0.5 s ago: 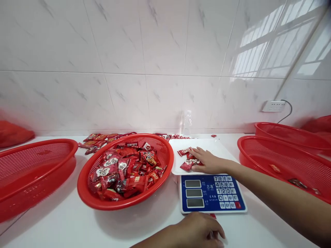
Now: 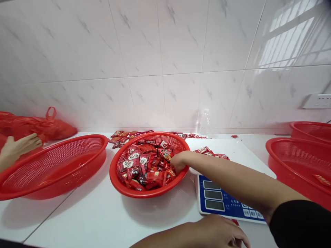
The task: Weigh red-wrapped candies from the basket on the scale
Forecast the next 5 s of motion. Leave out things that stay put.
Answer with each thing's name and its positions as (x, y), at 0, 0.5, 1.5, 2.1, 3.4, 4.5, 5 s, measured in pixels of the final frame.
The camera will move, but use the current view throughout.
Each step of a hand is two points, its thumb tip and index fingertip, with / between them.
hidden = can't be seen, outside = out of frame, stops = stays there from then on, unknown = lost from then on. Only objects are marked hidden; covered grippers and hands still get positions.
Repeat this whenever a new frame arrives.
bunch of red-wrapped candies: (211, 154) (211, 154) (209, 155) (218, 154) (226, 152) (217, 161) (216, 159)
left hand: outside outside (234, 197)/(238, 189) (210, 155)/(212, 148) (234, 169)/(222, 143) (226, 132)/(219, 133) (223, 148)/(220, 146)

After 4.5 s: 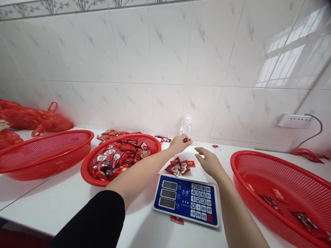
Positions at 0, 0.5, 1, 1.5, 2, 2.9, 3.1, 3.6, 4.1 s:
bunch of red-wrapped candies: (179, 167) (178, 165) (189, 161) (187, 158) (189, 151) (177, 140) (177, 144) (184, 150) (179, 145)
left hand: (192, 142)/(189, 142) (185, 155)/(185, 154) (192, 170)/(189, 157) (188, 154)/(189, 153) (193, 141)/(191, 145) (182, 130)/(179, 133) (183, 133)/(179, 136) (188, 136)/(187, 143) (184, 132)/(183, 138)
right hand: (197, 155)/(194, 149) (187, 168)/(183, 165) (192, 165)/(189, 156) (196, 161)/(189, 151) (195, 151)/(197, 140) (180, 164)/(177, 156) (182, 167)/(177, 163) (192, 147)/(191, 147) (188, 151)/(188, 146)

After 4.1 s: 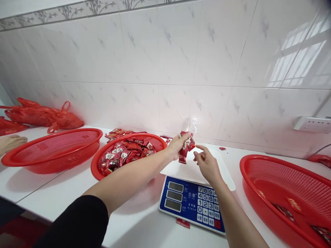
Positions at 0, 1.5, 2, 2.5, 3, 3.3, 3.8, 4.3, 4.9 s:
bunch of red-wrapped candies: (186, 145) (74, 150) (74, 150) hidden hidden hidden hidden hidden hidden
red candy packet with gold picture: hidden hidden hidden (178, 152) (188, 164) (188, 164) (187, 165) (186, 164) (196, 161)
left hand: (192, 133)/(190, 138) (149, 152)/(149, 146) (153, 166)/(157, 157) (179, 145)/(176, 136) (157, 157)/(154, 149) (158, 158)/(154, 149) (155, 158)/(154, 156) (151, 145)/(152, 142) (175, 142)/(175, 137)
right hand: (195, 152)/(195, 147) (187, 159)/(186, 157) (194, 155)/(192, 152) (197, 155)/(194, 152) (193, 159)/(189, 154) (193, 159)/(189, 154) (192, 160)/(188, 155) (189, 162)/(184, 157) (195, 165)/(192, 165)

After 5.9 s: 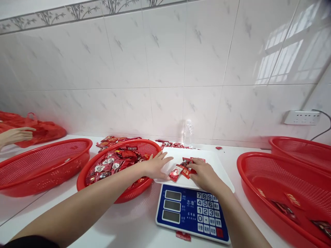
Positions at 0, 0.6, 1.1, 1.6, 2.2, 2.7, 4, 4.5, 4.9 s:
small red and white candy: (175, 173) (175, 169) (175, 169) (175, 169) (175, 169) (176, 171) (178, 173) (177, 173) (184, 175)
small red and gold candy: hidden hidden hidden hidden (158, 147) (179, 160) stops
dark red candy packet with white label: hidden hidden hidden hidden hidden hidden (164, 143) (168, 148) (168, 148)
left hand: (172, 182)/(175, 158) (172, 170)/(174, 163) unknown
right hand: (191, 174)/(186, 167) (190, 175)/(185, 169) (193, 174)/(188, 163) (202, 164)/(201, 155) (201, 163)/(198, 156) (200, 166)/(197, 157) (202, 157)/(200, 154) (179, 177)/(177, 170) (183, 174)/(183, 178)

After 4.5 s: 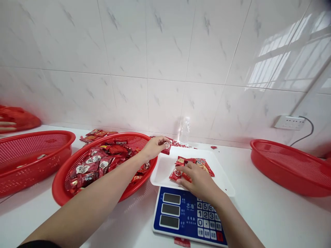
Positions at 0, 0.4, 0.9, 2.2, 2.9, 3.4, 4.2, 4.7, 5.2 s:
red candy packet with gold picture: (204, 166) (204, 166) (201, 166) (290, 190) (306, 224) stops
small red and white candy: (176, 174) (184, 176) (184, 174) hidden hidden hidden hidden hidden hidden
small red and gold candy: (180, 161) (180, 161) (180, 161) (180, 161) (175, 161) (241, 167) hidden hidden hidden
dark red candy packet with white label: (167, 147) (167, 147) (165, 151) (165, 153) (165, 154) (168, 153) (184, 161) (189, 167) (189, 159)
left hand: (170, 145)/(171, 143) (170, 145)/(171, 144) (168, 149)/(170, 147) (168, 151)/(170, 150) (167, 152)/(171, 150) (170, 154)/(173, 148) (180, 167)/(187, 153) (181, 166)/(179, 170) (176, 146)/(175, 148)
right hand: (180, 179)/(176, 171) (183, 176)/(183, 180) (182, 176)/(184, 160) (283, 185)/(284, 179) (176, 167)/(173, 159) (234, 169)/(228, 161) (203, 156)/(190, 165) (194, 158)/(193, 173) (193, 152)/(195, 164)

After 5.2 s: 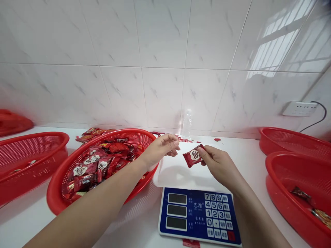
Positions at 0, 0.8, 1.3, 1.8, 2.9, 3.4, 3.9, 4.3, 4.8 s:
dark red candy packet with white label: (194, 156) (194, 167) (197, 167) stops
large pink-red candy packet: hidden hidden hidden hidden (148, 149) (189, 153) (209, 153) (198, 168) (199, 176)
red candy with white round label: hidden hidden hidden hidden (142, 159) (191, 178) (191, 178) (184, 174) (180, 173)
narrow dark red candy: hidden hidden hidden hidden hidden (179, 157) (185, 163) (182, 162) (177, 161)
left hand: (179, 144)/(178, 145) (165, 143)/(163, 142) (141, 160)/(135, 149) (136, 163)/(134, 150) (152, 145)/(152, 144) (192, 148)/(190, 141) (205, 140)/(205, 135) (180, 171)/(183, 160) (144, 170)/(145, 157)
right hand: (199, 149)/(201, 162) (200, 156)/(199, 155) (207, 158)/(204, 155) (207, 157)/(203, 153) (212, 158)/(205, 152) (210, 157)/(204, 151) (217, 150)/(215, 159) (203, 159)/(203, 160) (205, 161)/(200, 156)

